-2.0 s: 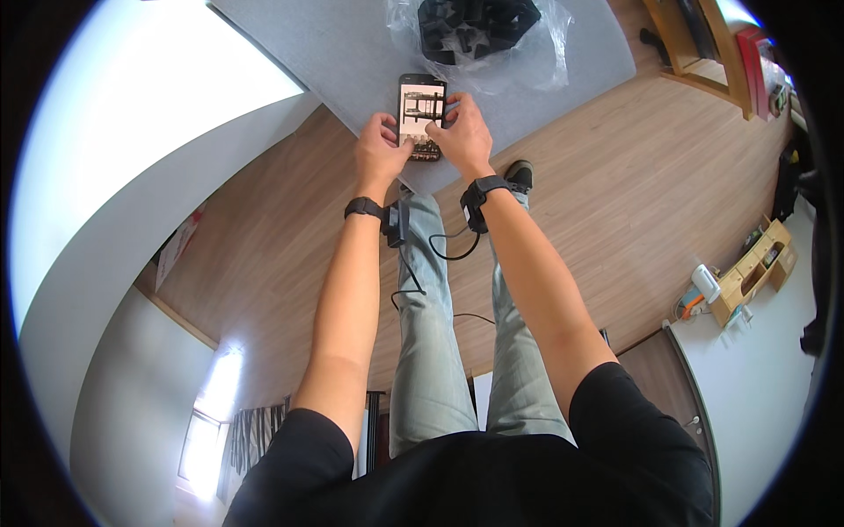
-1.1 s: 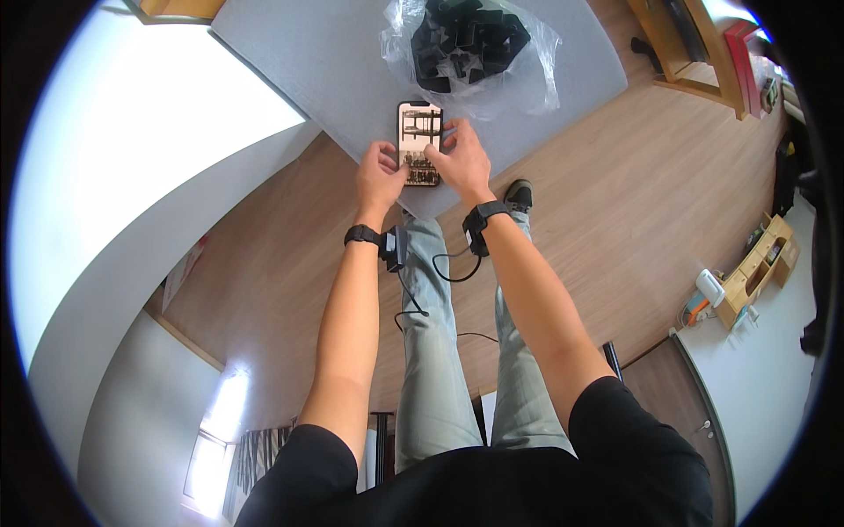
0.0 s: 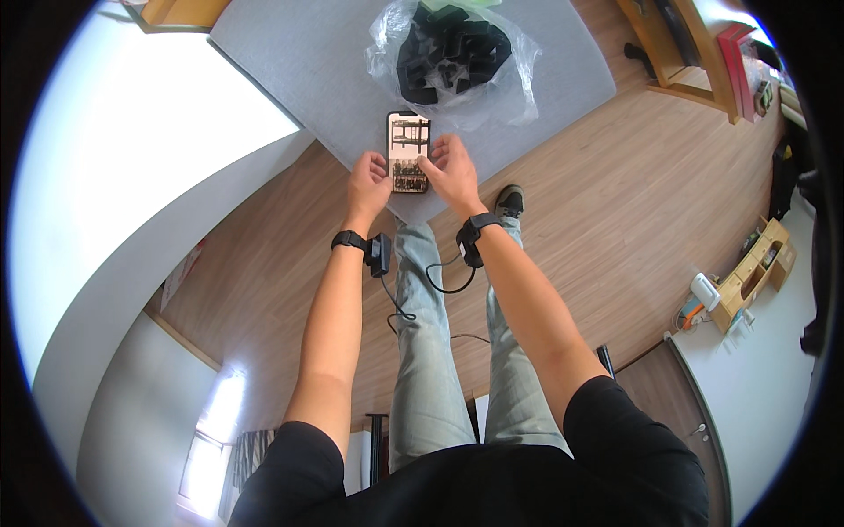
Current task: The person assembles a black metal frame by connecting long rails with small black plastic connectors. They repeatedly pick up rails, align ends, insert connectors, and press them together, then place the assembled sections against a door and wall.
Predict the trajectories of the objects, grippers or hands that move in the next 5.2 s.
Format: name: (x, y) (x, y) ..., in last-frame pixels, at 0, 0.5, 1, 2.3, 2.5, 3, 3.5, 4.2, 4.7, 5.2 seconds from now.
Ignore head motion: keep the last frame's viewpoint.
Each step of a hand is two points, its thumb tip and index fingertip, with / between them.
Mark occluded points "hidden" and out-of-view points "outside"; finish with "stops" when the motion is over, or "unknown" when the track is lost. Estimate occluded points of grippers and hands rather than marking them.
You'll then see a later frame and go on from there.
right hand: (421, 160)/(438, 145) (432, 154)/(439, 149) (437, 153)/(440, 146) (451, 156)/(442, 146) (452, 155)/(443, 144) (454, 153)/(444, 144) stops

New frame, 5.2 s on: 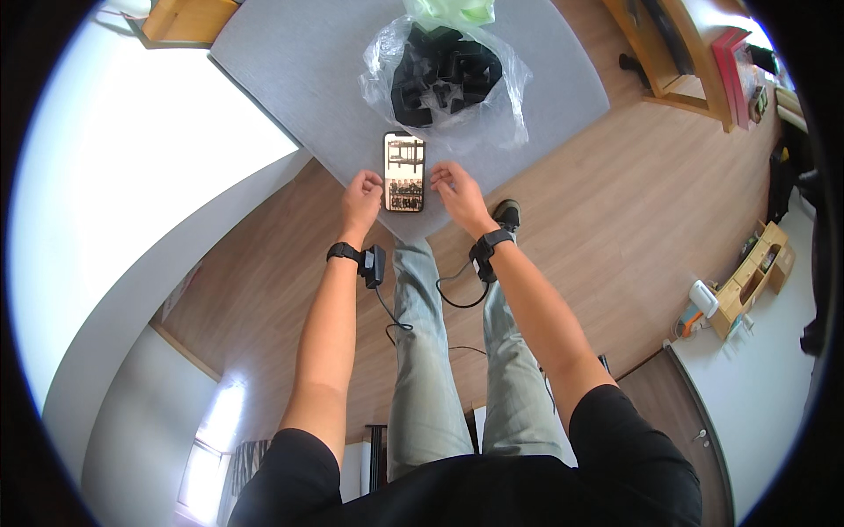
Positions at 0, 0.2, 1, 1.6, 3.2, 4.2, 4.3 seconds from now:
black plastic end cap: hidden hidden (449, 119) (686, 437) hidden outside outside
left hand: (378, 187)/(380, 182) (378, 187)/(381, 183) (378, 201)/(376, 186) (414, 124)/(416, 123) outside outside outside
right hand: (438, 180)/(432, 169) (426, 199)/(428, 206) (445, 127)/(456, 113) (684, 445)/(690, 435) outside outside outside

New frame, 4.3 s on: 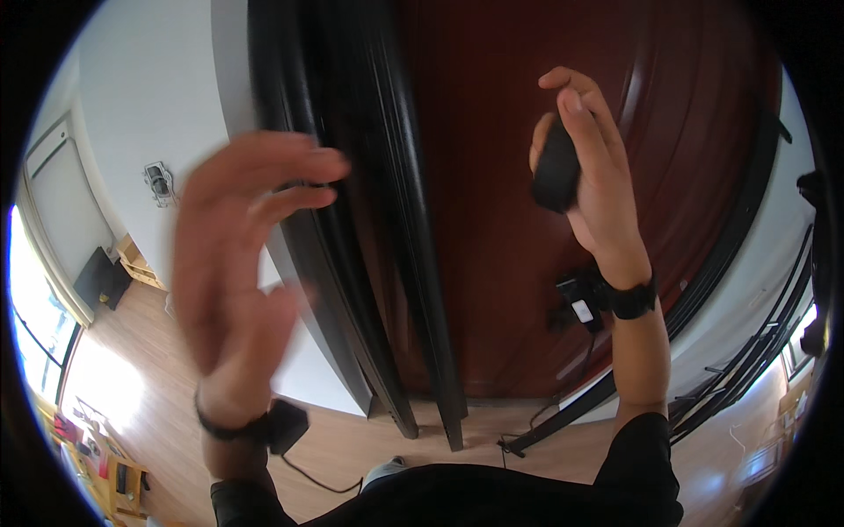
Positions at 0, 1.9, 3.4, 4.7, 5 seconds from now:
black plastic end cap: (557, 167) hidden outside outside outside
long black notched metal post: (417, 244) (537, 254) (585, 226) (581, 212) (571, 207)
left hand: (324, 291)/(302, 151) (571, 175)/(603, 125) (625, 17)/outside outside outside
right hand: (556, 99)/(542, 72) outside outside outside outside

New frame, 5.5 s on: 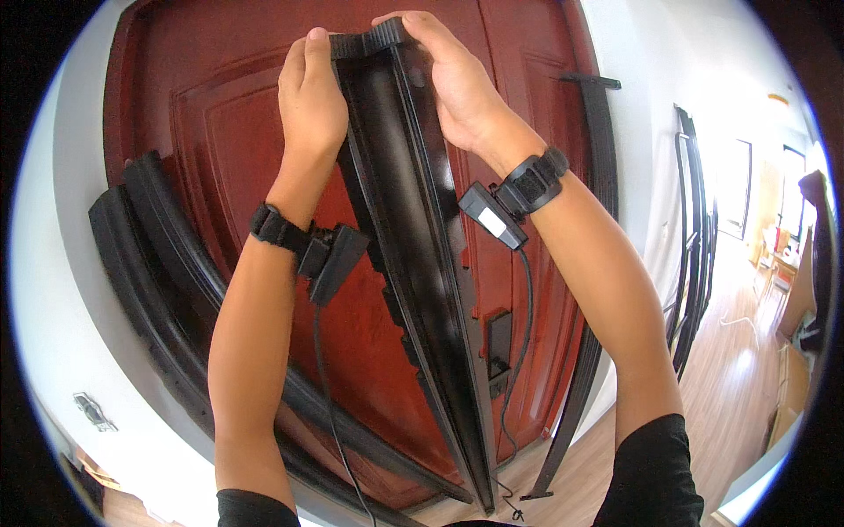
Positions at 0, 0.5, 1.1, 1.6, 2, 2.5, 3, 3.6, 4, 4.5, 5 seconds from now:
black plastic end cap: (367, 41) (360, 40) (357, 37) (385, 34) (406, 26) (404, 34) (400, 38) (384, 40) (365, 41) (358, 43) (363, 50)
long black notched metal post: (429, 300) (429, 299) (437, 304) (455, 302) (462, 300) (460, 296) (457, 297) (450, 296) (451, 295) (448, 294) (437, 301)
left hand: (313, 32)/(340, 47) (306, 33)/(345, 34) (297, 41)/(350, 30) (332, 45)/(380, 32) (403, 36)/(401, 31) (406, 55)/(394, 47) (396, 58)/(381, 51) (384, 58)/(365, 51) (385, 57)/(365, 52) (377, 62)/(364, 56) (353, 66)/(345, 54)
right hand: (413, 18)/(382, 31) (399, 15)/(374, 24) (388, 13)/(376, 24) (427, 8)/(407, 22) (426, 33)/(427, 20) (421, 58)/(424, 31) (422, 65)/(421, 37) (390, 54)/(406, 23) (394, 58)/(386, 38) (385, 57)/(379, 37) (381, 77)/(382, 23)

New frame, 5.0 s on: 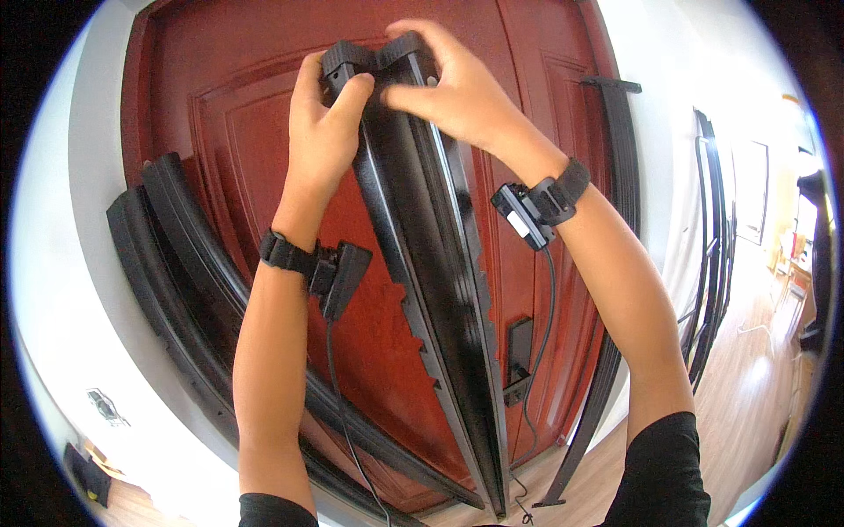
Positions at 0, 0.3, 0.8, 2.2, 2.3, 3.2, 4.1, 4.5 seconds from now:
black plastic end cap: (373, 55) (370, 59) (372, 55) (389, 75) (385, 73) (267, 69) (322, 31) outside
long black notched metal post: (450, 314) (446, 313) (444, 317) (448, 300) (447, 303) (388, 387) (465, 433) (534, 500)
left hand: (364, 72)/(356, 60) (362, 77)/(349, 65) (356, 62)/(346, 66) (378, 110)/(365, 65) (376, 109)/(361, 62) (327, 294)/(330, 256) unknown
right hand: (393, 83)/(392, 27) (397, 88)/(396, 45) (374, 73)/(398, 45) (409, 100)/(407, 60) (406, 99)/(404, 58) (405, 454)/(407, 368) (515, 442)/(480, 411) (518, 456)/(462, 435)

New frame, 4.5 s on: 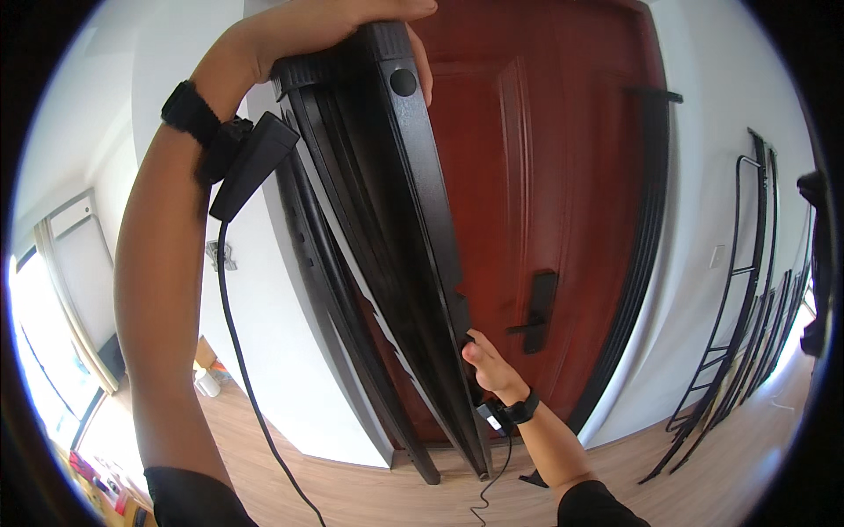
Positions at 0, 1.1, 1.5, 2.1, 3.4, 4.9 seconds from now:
long black notched metal post: (422, 329) (405, 306) (397, 320) (341, 347) outside (349, 492)
left hand: (431, 7)/(415, 83) (388, 3)/(420, 64) (248, 25)/(327, 10) (345, 334)/(354, 327) outside/(126, 498) (239, 498)/(243, 497)
right hand: (461, 349)/(438, 330) (467, 337)/(444, 327) (467, 339)/(447, 326) (480, 441)/(487, 420) outside/(393, 523) (312, 497)/(355, 474)

